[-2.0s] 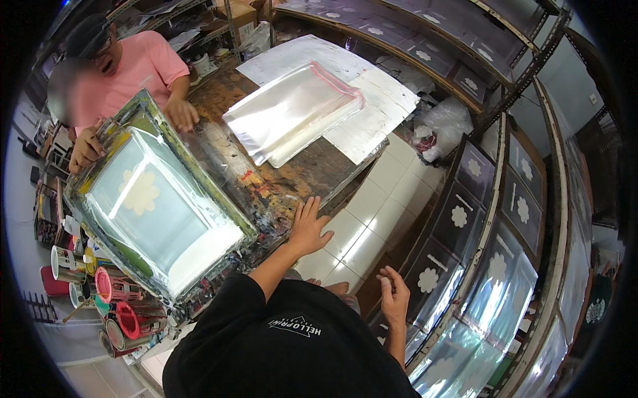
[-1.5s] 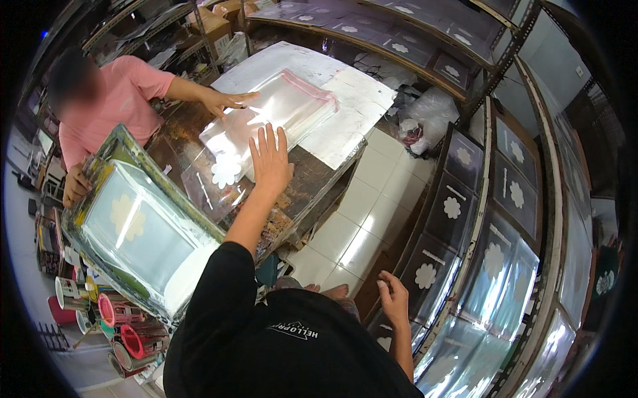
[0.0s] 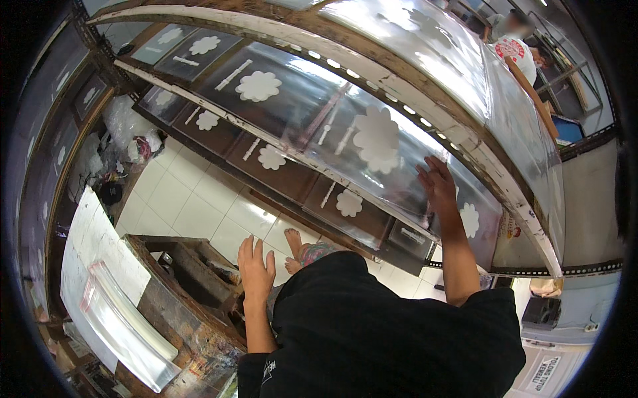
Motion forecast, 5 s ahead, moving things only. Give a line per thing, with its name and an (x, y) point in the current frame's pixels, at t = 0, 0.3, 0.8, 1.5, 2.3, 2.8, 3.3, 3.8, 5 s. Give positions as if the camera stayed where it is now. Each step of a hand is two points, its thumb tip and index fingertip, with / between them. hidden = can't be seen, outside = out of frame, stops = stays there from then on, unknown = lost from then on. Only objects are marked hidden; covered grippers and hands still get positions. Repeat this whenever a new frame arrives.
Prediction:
clear plastic bag with white flower print: (377, 139) (376, 154) (378, 154) (380, 154) (376, 154) (327, 133) stops
left hand: (270, 254)/(260, 241) (275, 265)/(267, 255) (279, 288)/(272, 285) (276, 289)/(271, 286) (274, 288)/(269, 286) (276, 293)/(272, 291) (251, 269)/(245, 267) (204, 304)/(183, 308) (198, 304)/(179, 313)
right hand: (427, 173)/(428, 158) (433, 190)/(434, 175) (433, 189)/(434, 177) (428, 192)/(430, 181) (357, 197)/(364, 162) (355, 189)/(358, 157) (249, 198)/(236, 184) (220, 238)/(206, 232) (203, 154)/(195, 147)

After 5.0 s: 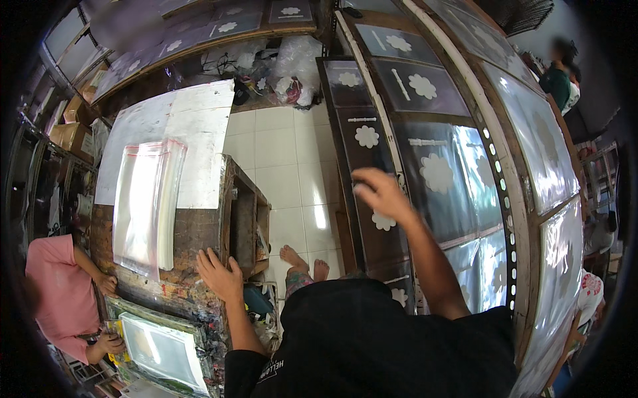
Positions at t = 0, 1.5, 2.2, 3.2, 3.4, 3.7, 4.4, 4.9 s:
clear plastic bag with white flower print: hidden (143, 285) (211, 248) (476, 162) (477, 167) (481, 169) stops
left hand: (227, 259)/(206, 249) (179, 254)/(153, 243) (274, 237)/(266, 216) (233, 258)/(219, 242) (235, 258)/(222, 242) stops
right hand: (360, 184)/(358, 169) (315, 158)/(309, 152) (252, 196)/(244, 195) (505, 213)/(512, 206) (505, 217)/(513, 212) (505, 224)/(510, 217) (504, 222)/(514, 217) (496, 228)/(496, 221)

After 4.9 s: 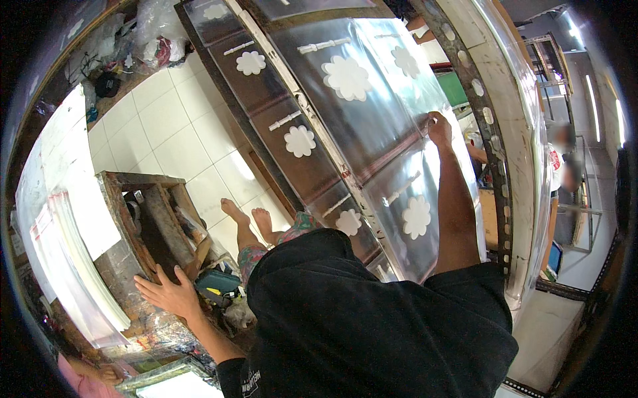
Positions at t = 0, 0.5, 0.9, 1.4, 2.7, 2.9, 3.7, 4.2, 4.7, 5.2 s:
clear plastic bag with white flower print: hidden hidden hidden hidden hidden (147, 374) (122, 333) (121, 282) (191, 122) (350, 69)
left hand: (171, 268)/(154, 266) (171, 268)/(154, 265) (179, 268)/(160, 265) (182, 264)/(166, 264) (189, 262)/(168, 259) (187, 262)/(167, 259) (113, 283)/(97, 278) (183, 238)/(164, 217) (208, 237)/(184, 211) (150, 235)/(134, 223)
right hand: (432, 120)/(430, 113) (432, 119)/(431, 110) (407, 76)/(411, 62) (193, 142)/(183, 132) (243, 191)/(245, 192) (252, 191)/(253, 191) (240, 188)/(238, 186) (134, 200)/(128, 196) (304, 69)/(295, 44) (397, 136)/(411, 123)

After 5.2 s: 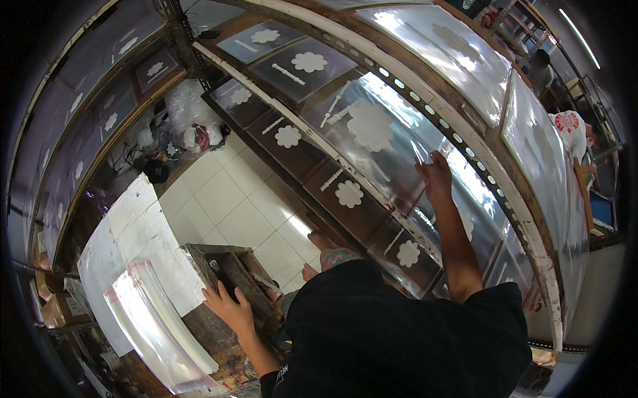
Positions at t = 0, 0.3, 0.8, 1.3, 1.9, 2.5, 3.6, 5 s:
left hand: (236, 290)/(220, 282) (238, 291)/(224, 284) (238, 291)/(225, 285) (237, 290)/(224, 284) (238, 289)/(224, 284) (239, 293)/(226, 288) (238, 287)/(231, 290) (232, 284)/(222, 281)
right hand: (425, 166)/(434, 151) (422, 178)/(435, 165) (420, 176)/(433, 164) (428, 178)/(434, 166) (419, 177)/(418, 170) (377, 90)/(374, 82) (343, 69)/(340, 63) (236, 223)/(234, 224)

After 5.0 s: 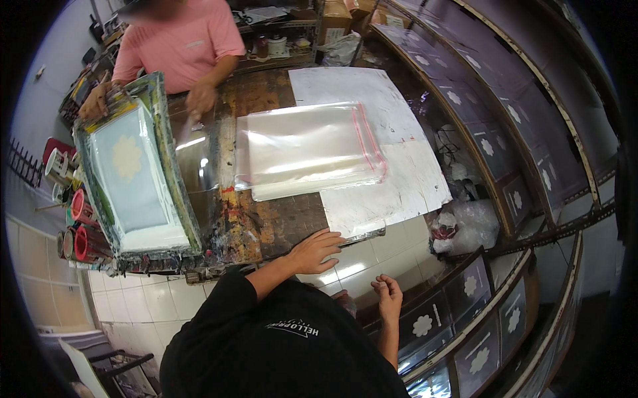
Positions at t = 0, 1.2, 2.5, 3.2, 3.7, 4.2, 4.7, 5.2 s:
clear plastic bag with white flower print: (195, 159) (330, 224) (470, 364) (472, 365) (469, 368) (469, 367) (482, 359) (528, 303)
left hand: (334, 262)/(339, 251) (372, 289)/(387, 268) (373, 238)/(377, 222) (372, 235)/(374, 223) (373, 236)/(374, 227) (373, 236)/(373, 227) (375, 238)/(376, 228) (382, 247)/(387, 236)
right hand: (382, 282)/(381, 276) (397, 255)/(394, 245) (472, 396)/(474, 393) (477, 393)/(478, 391) (475, 397)/(473, 395) (475, 395)/(475, 393) (483, 383)/(485, 381) (495, 300)/(494, 298)

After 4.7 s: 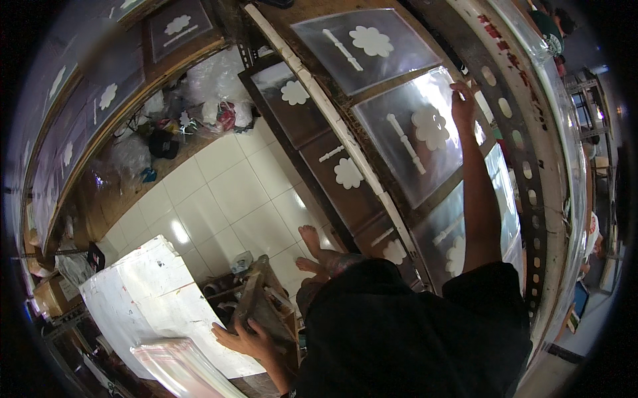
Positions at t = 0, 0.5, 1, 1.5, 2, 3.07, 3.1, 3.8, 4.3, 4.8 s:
clear plastic bag with white flower print: (430, 127) (379, 343) stops
clear plastic bag with white flower print: hidden hidden outside outside outside (231, 389) (228, 384) (235, 75) (362, 52) (382, 55)
left hand: (245, 320)/(234, 317) (253, 314)/(240, 312) (256, 350)/(242, 352) (262, 359)/(246, 364) (253, 392)/outside (270, 344)/(238, 343) (273, 341)/(238, 340) (210, 299)/(186, 296) (208, 291)/(185, 292) (207, 293)/(185, 295)
right hand: (459, 94)/(457, 89) (327, 118)/(320, 115) (239, 217)/(235, 215) (232, 262)/(228, 262) (241, 279)/(238, 279) (214, 326)/(208, 327) (215, 318)/(207, 319) (356, 31)/(348, 26) (418, 42)/(414, 39) (434, 43)/(429, 39)

